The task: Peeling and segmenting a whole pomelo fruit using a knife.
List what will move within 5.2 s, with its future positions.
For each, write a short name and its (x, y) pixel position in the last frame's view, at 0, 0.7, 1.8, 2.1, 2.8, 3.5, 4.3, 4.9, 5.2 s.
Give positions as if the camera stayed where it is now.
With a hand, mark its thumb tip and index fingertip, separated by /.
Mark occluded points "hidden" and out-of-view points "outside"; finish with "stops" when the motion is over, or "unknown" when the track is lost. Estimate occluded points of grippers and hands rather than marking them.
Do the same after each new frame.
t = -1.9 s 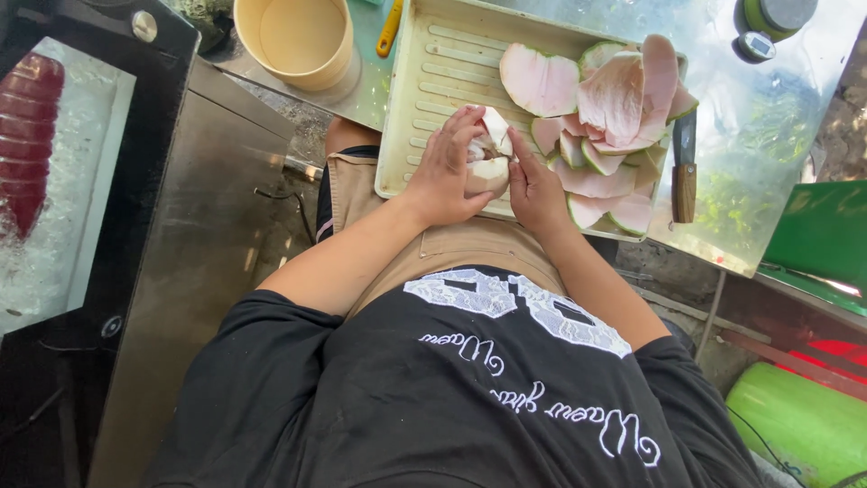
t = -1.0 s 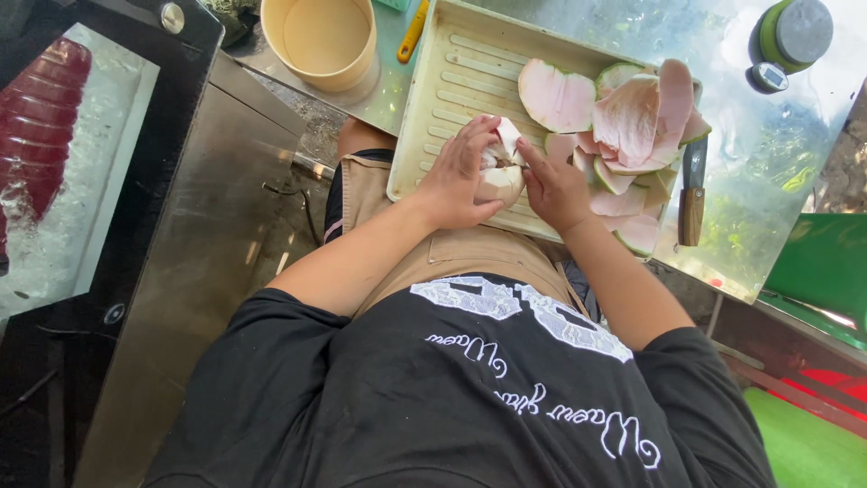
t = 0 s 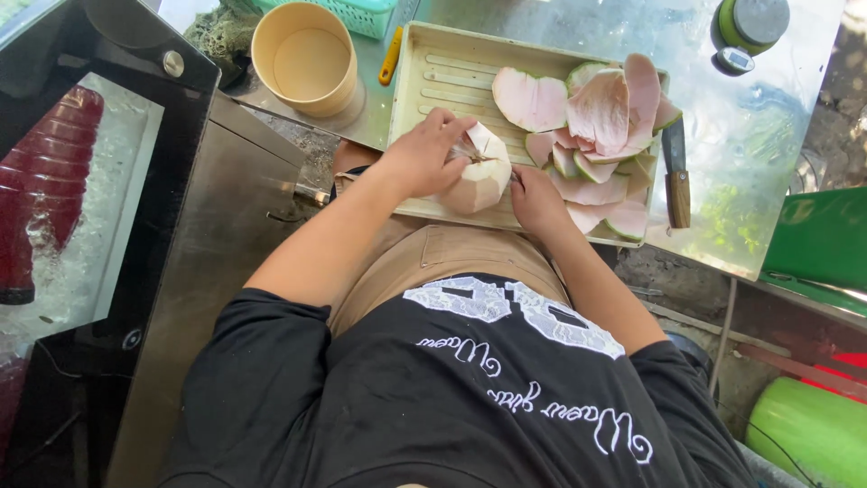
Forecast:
peeled pomelo: (475, 171) (467, 167) (456, 151) (469, 165) (476, 169) (483, 186) (478, 168) (458, 181) (457, 184)
small paring knife with reddish-brown handle: (515, 176) (568, 191) stops
torn strip of white-pink pith: hidden hidden (464, 107) (431, 108) (437, 91) (425, 74) (610, 123) stops
left hand: (466, 163)/(470, 117) (471, 144)/(455, 135) (465, 106)/(454, 99) (435, 96)/(416, 83) (440, 73)/(420, 66) (433, 58)/(432, 48) (471, 173)/(482, 134) (461, 161)/(471, 129) (457, 156)/(464, 137)
right hand: (514, 187)/(511, 172) (454, 202)/(494, 131) (453, 192)/(483, 135) (464, 213)/(499, 159) (470, 214)/(514, 167) (474, 227)/(485, 184) (477, 191)/(522, 143) (471, 177)/(471, 136) (470, 176)/(478, 135)

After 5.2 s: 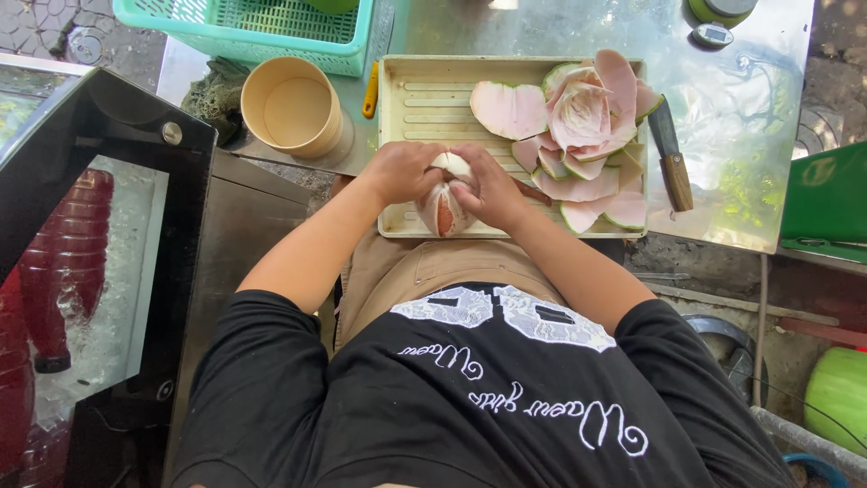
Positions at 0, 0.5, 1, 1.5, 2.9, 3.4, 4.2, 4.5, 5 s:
peeled pomelo: (444, 198) (440, 195) (446, 175) (452, 177) (449, 190) (434, 183) (453, 155) (453, 149) (451, 146)
small pale pink pith piece: hidden (425, 144) (430, 139) (439, 132) (582, 103) stops
large pink pith sheet: hidden hidden hidden hidden (462, 165) (442, 152) (447, 135) (449, 128) (442, 114)
left hand: (440, 172)/(443, 153) (437, 145)/(431, 151) (436, 154)/(437, 126) (449, 141)/(443, 141) (453, 193)/(459, 143) (445, 167)/(433, 149) (455, 145)/(449, 119) (454, 133)/(443, 118) (436, 97)/(420, 105)
right hand: (454, 188)/(454, 148) (455, 189)/(453, 152) (433, 172)/(448, 119) (464, 169)/(466, 136) (447, 204)/(477, 136) (420, 216)/(465, 136) (436, 197)/(476, 109) (437, 186)/(479, 119) (437, 182)/(477, 119)

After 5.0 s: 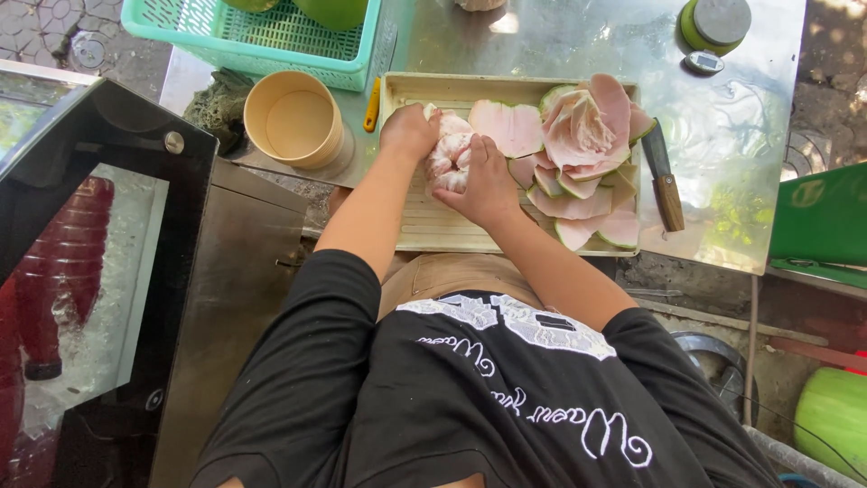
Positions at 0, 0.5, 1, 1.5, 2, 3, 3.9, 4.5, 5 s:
peeled pomelo: (452, 160) (451, 168) (449, 171) (473, 211) (484, 219) (446, 180) (459, 203) (461, 188) (459, 187)
large pink pith sheet: (444, 129) (431, 121) (444, 128) (431, 130) (584, 133) (582, 125) stops
left hand: (438, 112)/(422, 119) (429, 104)/(431, 117) (451, 129)/(448, 128) (422, 126)/(414, 122) (576, 134)/(544, 88) (447, 212)/(432, 139) (456, 231)/(476, 173) (471, 224)/(466, 157) (473, 225)/(442, 139)
right hand: (438, 195)/(478, 135) (446, 201)/(486, 141) (435, 195)/(461, 129) (462, 245)/(473, 203) (471, 256)/(489, 210) (489, 200)/(493, 177) (502, 204)/(494, 188) (476, 205)/(456, 183) (473, 209)/(457, 184)

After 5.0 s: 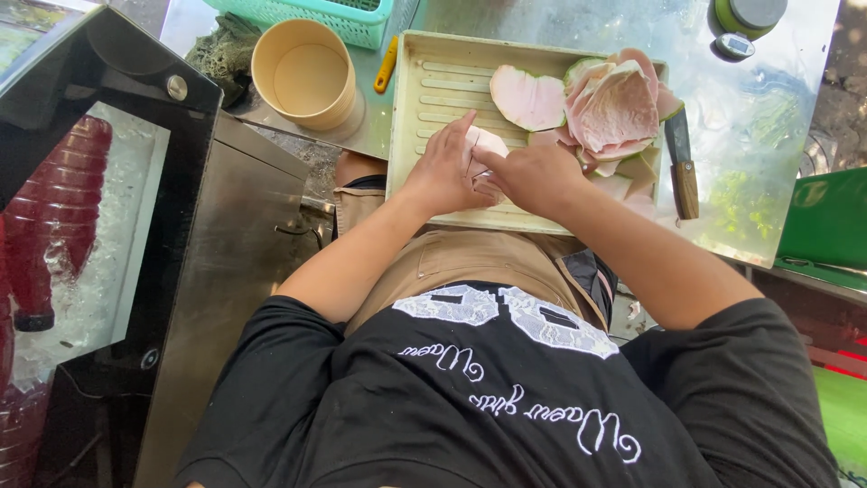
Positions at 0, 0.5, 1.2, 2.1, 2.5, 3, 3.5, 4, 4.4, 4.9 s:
left hand: (492, 203)/(468, 110) (494, 196)/(468, 124) (493, 200)/(469, 123) (490, 204)/(477, 129) (486, 203)/(475, 130) (487, 206)/(475, 131) (491, 200)/(472, 131) stops
right hand: (493, 187)/(479, 159) (505, 161)/(500, 141) (504, 180)/(487, 152) (513, 185)/(493, 151) (514, 187)/(493, 163) (509, 187)/(492, 165) (500, 186)/(488, 161) (501, 182)/(481, 150) (499, 181)/(480, 157) (500, 168)/(490, 144)

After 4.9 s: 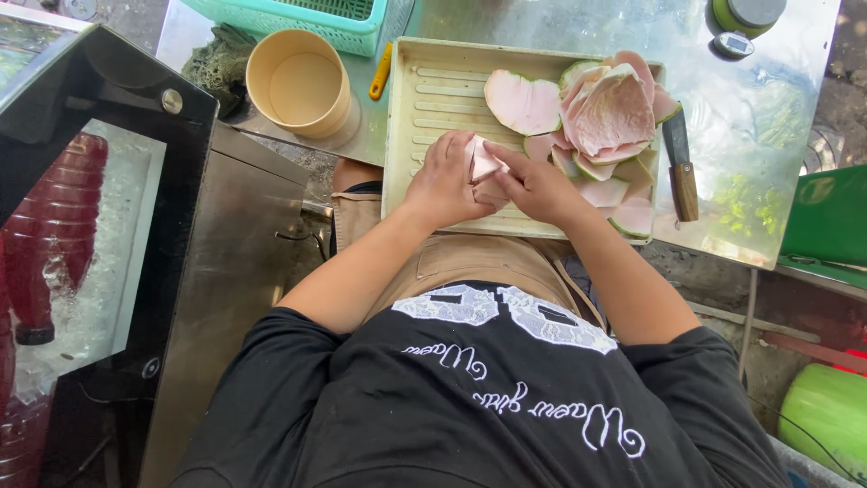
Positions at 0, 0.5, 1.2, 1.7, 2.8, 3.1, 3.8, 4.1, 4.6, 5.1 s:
peeled pomelo: (481, 174) (483, 168) (477, 174) (481, 164) (479, 168) (486, 169) (481, 162) (460, 158) (469, 161) (473, 170)
small paring knife with reddish-brown handle: hidden hidden hidden hidden (510, 166) (532, 170) (541, 179) (591, 157) (496, 192) (504, 197)
pink pith wedge: (484, 160) (490, 113) (537, 97) (619, 99) (619, 99) (619, 99) (619, 99) hidden hidden hidden
thin pink pith scrap: hidden hidden hidden hidden hidden (511, 140) (531, 105) (598, 110) (612, 109) (612, 109)
left hand: (493, 204)/(466, 130) (492, 201)/(467, 137) (489, 199)/(455, 132) (484, 209)/(466, 126) (487, 208)/(460, 132) (486, 212)/(462, 133) (487, 207)/(458, 127) (464, 205)/(412, 164) (476, 205)/(459, 122) (487, 211)/(453, 133)
right hand: (499, 170)/(489, 146) (501, 125)/(498, 113) (566, 92)/(564, 87) (535, 182)/(535, 147) (506, 167)/(502, 140) (529, 142)/(516, 130) (533, 130)/(523, 124) (605, 116)/(589, 113) (495, 200)/(497, 155) (509, 205)/(501, 164)

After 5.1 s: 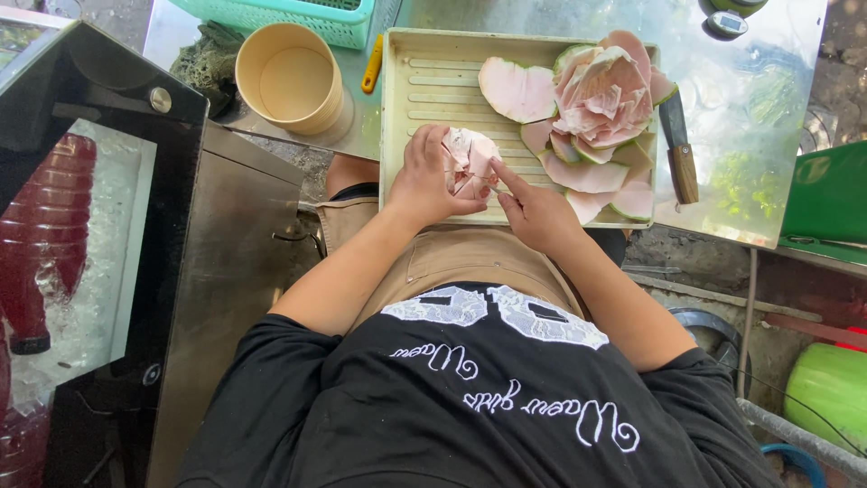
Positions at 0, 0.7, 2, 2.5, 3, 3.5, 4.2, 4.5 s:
peeled pomelo: (466, 165) (468, 167) (471, 173) (471, 170) (463, 171) (471, 158) (484, 159) (487, 163)
small paring knife with reddish-brown handle: (499, 191) hidden hidden hidden hidden hidden (505, 173) (512, 176)
thin pink membrane strip: hidden hidden hidden (499, 155) (502, 120) (609, 77) (615, 81) (615, 81)
left hand: (482, 206)/(444, 128) (486, 204)/(441, 134) (487, 209)/(444, 137) (484, 207)/(444, 137) (476, 214)/(433, 148) (486, 178)/(430, 116) (497, 190)/(468, 115) (498, 201)/(468, 119)
right hand: (503, 199)/(494, 158) (495, 182)/(486, 151) (500, 175)/(490, 145) (507, 165)/(489, 138) (516, 125)/(512, 96) (635, 74)/(630, 72) (509, 187)/(510, 145) (510, 184)/(508, 141)

